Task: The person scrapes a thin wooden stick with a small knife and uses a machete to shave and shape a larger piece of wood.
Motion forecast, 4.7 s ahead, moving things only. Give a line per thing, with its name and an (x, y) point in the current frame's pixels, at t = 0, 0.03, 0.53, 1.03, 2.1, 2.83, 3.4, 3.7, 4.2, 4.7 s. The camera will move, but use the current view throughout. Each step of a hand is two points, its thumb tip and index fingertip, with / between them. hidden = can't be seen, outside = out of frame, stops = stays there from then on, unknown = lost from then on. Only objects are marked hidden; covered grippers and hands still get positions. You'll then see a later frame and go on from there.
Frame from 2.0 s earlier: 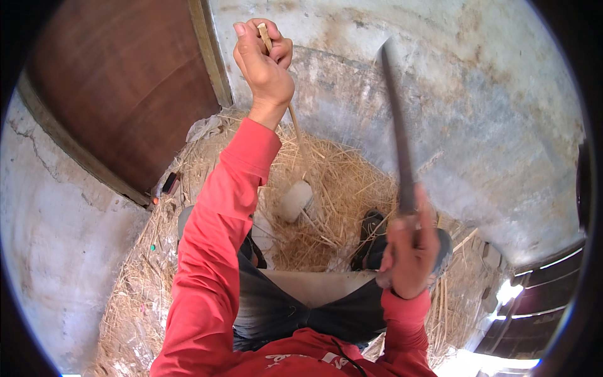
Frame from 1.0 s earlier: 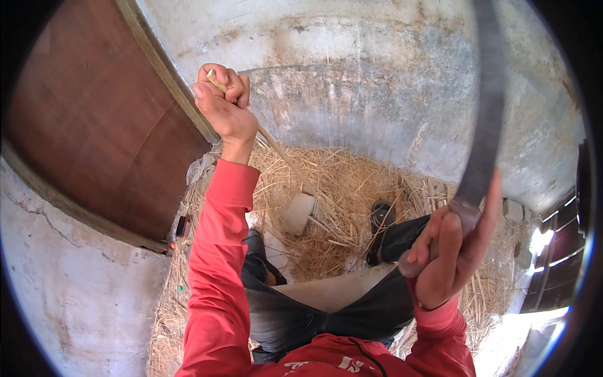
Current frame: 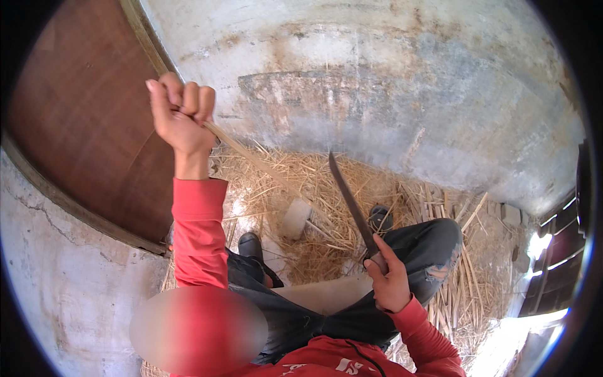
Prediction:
thin bamboo stick: (233, 143) (228, 144) (258, 139) (268, 138) (272, 141) (276, 139) (275, 138) (262, 155) (224, 137) (234, 153)
machete: (358, 217) (357, 212) (422, 147) (469, 148) (410, 162) (366, 209) (339, 256) (357, 210) (322, 182) (286, 233)
left hand: (146, 81)/(172, 102) (138, 77)/(163, 99) (205, 55)/(218, 86) (221, 48)/(225, 82) (218, 51)/(222, 85) (221, 47)/(224, 80) (220, 47)/(232, 79) (209, 113)/(244, 128) (163, 96)/(194, 116) (201, 113)/(224, 133)
right hand: (367, 265)/(374, 240) (368, 264)/(376, 239) (396, 228)/(425, 181) (429, 221)/(452, 177) (387, 242)/(399, 204) (377, 247)/(378, 222) (335, 276)/(341, 260) (354, 248)/(363, 226) (326, 223)/(336, 196) (300, 260)/(298, 239)

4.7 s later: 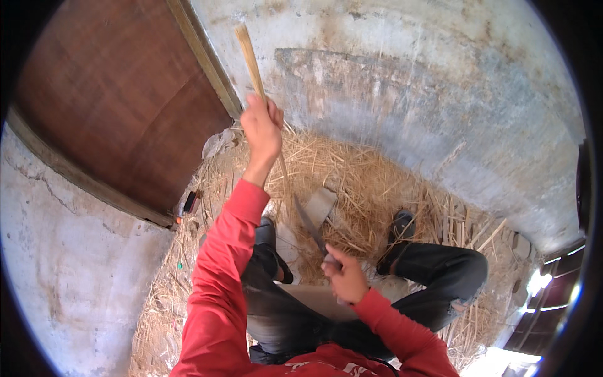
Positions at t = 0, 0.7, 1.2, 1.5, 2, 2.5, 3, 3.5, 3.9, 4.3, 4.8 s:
thin bamboo stick: (276, 141) (287, 136) (290, 137) (287, 143) (283, 138) (270, 141) (295, 139) (290, 136) (295, 120) (299, 113) (299, 108)
machete: (315, 234) (375, 151) (317, 183) (328, 192) (326, 205) (338, 237) (325, 197) (325, 198) (441, 153) (415, 145) (399, 139)
left hand: (241, 86)/(265, 114) (223, 81)/(257, 107) (222, 81)/(258, 111) (214, 84)/(247, 117) (206, 86)/(243, 112) (197, 94)/(235, 109) (256, 83)/(279, 96) (265, 91)/(283, 111) (271, 107)/(300, 103) (277, 102)/(304, 103) (279, 100)/(303, 106)
right hand: (325, 265)/(327, 243) (364, 241)/(379, 202) (329, 249)/(337, 216) (338, 244)/(342, 215) (323, 247)/(331, 223) (333, 261)/(342, 246) (321, 251)/(331, 233) (336, 239)/(339, 225) (388, 213)/(398, 188) (413, 191)/(411, 174) (407, 175)/(397, 169)

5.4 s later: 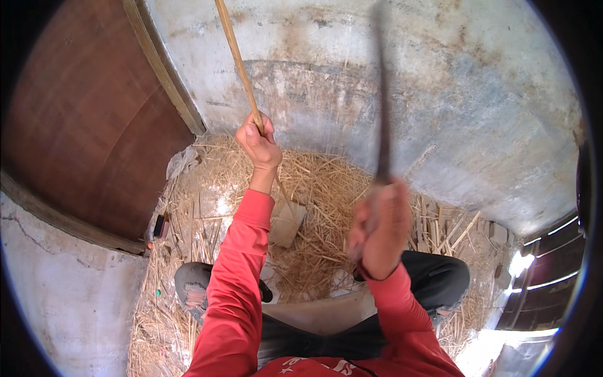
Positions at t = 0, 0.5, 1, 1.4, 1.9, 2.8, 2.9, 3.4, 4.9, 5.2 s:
thin bamboo stick: (262, 130) (258, 132) (250, 147) (245, 134) (264, 130) (266, 144) (263, 146) (257, 142) (245, 143) (245, 139)
machete: (384, 141) (325, 192) (296, 225) (300, 220) (300, 225) (308, 219) (320, 188) hidden (310, 246) (325, 178)
left hand: (243, 123)/(269, 129) (237, 124)/(262, 126) (229, 119)/(257, 133) (197, 54)/(230, 76) (227, 47)/(252, 73) (225, 49)/(256, 70) (222, 50)/(252, 72) (215, 53)/(246, 70) (207, 53)/(234, 75) (201, 55)/(230, 77)
right hand: (381, 196)/(366, 196) (351, 211)/(328, 213) (305, 252)/(300, 255) (314, 236)/(306, 241) (299, 253)/(301, 257) (321, 222)/(311, 235) (335, 188)/(320, 201) (307, 253)/(309, 260) (312, 258)/(315, 263) (328, 196)/(323, 209)

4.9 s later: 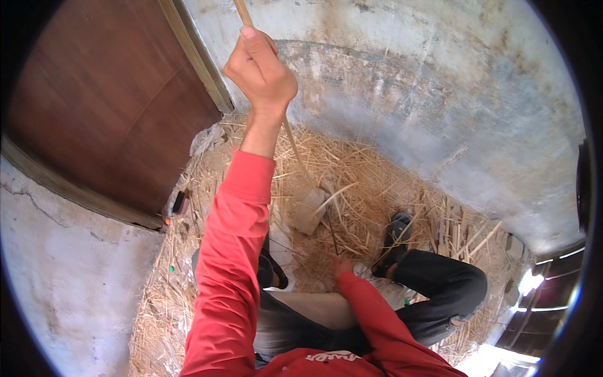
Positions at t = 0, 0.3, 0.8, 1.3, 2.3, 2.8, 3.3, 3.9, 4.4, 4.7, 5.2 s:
thin bamboo stick: (285, 123) (285, 119) (300, 116) (295, 117) (285, 121) (276, 120) (265, 112) (294, 114) (263, 121) (244, 144) (188, 160)
machete: (333, 236) (358, 168) (327, 213) (334, 197) (353, 155) (333, 191) (325, 225) (327, 228) (375, 172) (319, 222) (343, 243)
left hand: (250, 23)/(277, 50) (242, 26)/(271, 52) (263, 17)/(288, 47) (269, 15)/(292, 42) (234, 25)/(255, 47) (227, 26)/(249, 48) (206, 37)/(234, 62) (231, 37)/(259, 80) (189, 56)/(223, 83) (149, 93)/(192, 109) (32, 152)/(78, 140)
right hand: (333, 249)/(335, 253) (360, 187)/(352, 200) (328, 230)/(329, 239) (331, 234)/(330, 238) (344, 190)/(335, 197) (334, 216)/(329, 224) (325, 245)/(327, 249) (328, 235)/(326, 245) (341, 207)/(332, 210) (317, 246)/(321, 251) (349, 243)/(349, 250)

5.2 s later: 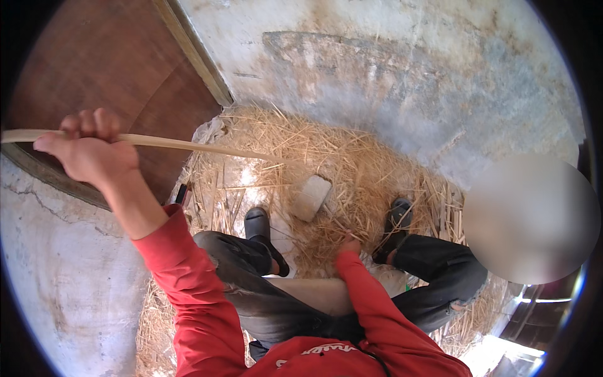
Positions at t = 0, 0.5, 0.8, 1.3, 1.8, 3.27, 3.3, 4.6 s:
thin bamboo stick: (179, 144) (231, 125) (248, 118) (251, 119) (266, 137) (257, 126) (260, 126) (254, 125)
machete: (343, 229) (356, 186) (342, 139) (332, 168) (336, 189) (395, 130) (391, 130) (285, 172)
left hand: (39, 144)/(80, 131) (151, 87)/(191, 108) (167, 67)/(202, 98) (181, 65)/(217, 97) (203, 84)/(232, 113) (194, 65)/(230, 103) (198, 63)/(233, 101) (190, 69)/(225, 99)
right hand: (349, 229)/(350, 236) (352, 205)/(344, 215) (353, 174)/(339, 189) (343, 196)/(326, 219) (339, 215)/(334, 232) (374, 192)/(363, 198) (372, 195)/(361, 200) (294, 215)/(301, 219)

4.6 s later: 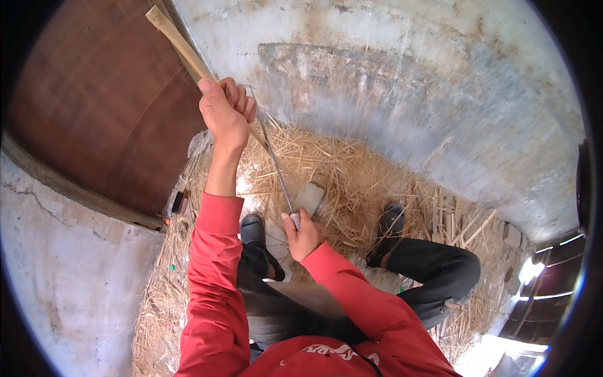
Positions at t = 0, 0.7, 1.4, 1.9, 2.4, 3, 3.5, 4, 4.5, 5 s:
thin bamboo stick: (253, 132) (240, 137) (244, 135) (245, 136) (233, 148) (240, 190) (317, 268) (343, 285) (342, 283) (318, 255)
machete: (280, 179) (313, 214) (305, 196) (356, 210) (331, 221) (507, 240) (449, 318) stops
small green knife: (402, 290) (402, 290) (402, 290) (402, 290) (402, 290) (402, 290) (402, 290) (412, 282) (422, 273) (431, 264)
left hand: (196, 79)/(226, 108) (171, 91)/(204, 114) (170, 90)/(202, 114) (164, 101)/(199, 119) (146, 118)/(185, 131) (107, 264)/(117, 255) (194, 281)/(214, 284) (270, 335)/(270, 334) (324, 299)/(322, 288) (303, 286)/(311, 273)
right hand: (289, 220)/(296, 224) (302, 233)/(308, 238) (293, 224)/(296, 227) (327, 225)/(325, 232) (321, 236)/(326, 238) (479, 240)/(477, 240) (435, 299)/(440, 308) (399, 282)/(401, 279) (398, 281)/(399, 279) (428, 270)/(428, 266)

